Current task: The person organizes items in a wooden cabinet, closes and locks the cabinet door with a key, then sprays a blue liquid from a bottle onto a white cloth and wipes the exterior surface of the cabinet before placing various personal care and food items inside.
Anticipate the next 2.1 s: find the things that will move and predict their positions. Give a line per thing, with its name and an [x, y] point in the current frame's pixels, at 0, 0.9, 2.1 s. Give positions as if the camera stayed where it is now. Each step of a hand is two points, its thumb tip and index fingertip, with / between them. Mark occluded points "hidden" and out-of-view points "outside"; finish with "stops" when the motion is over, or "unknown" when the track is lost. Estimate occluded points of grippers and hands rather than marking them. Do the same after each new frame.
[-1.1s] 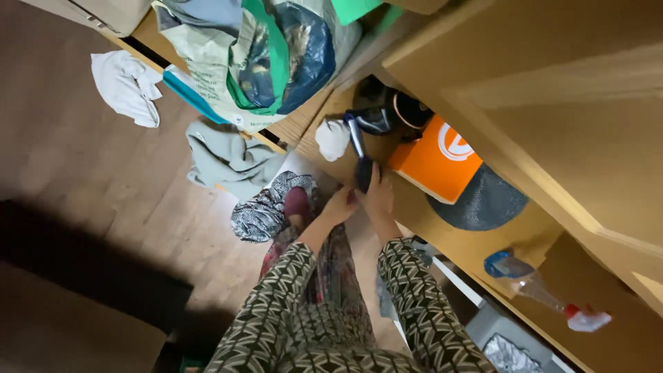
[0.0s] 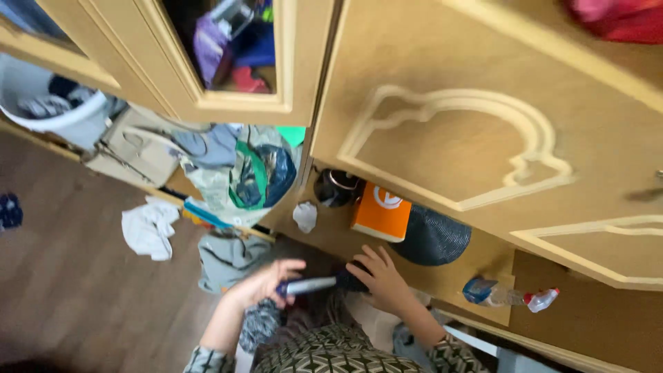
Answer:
dark hairbrush with silver and purple handle: [325, 282] outside outside
left hand: [276, 257]/[300, 260] outside outside
right hand: [364, 293]/[350, 262] [416, 134]/[467, 37] outside

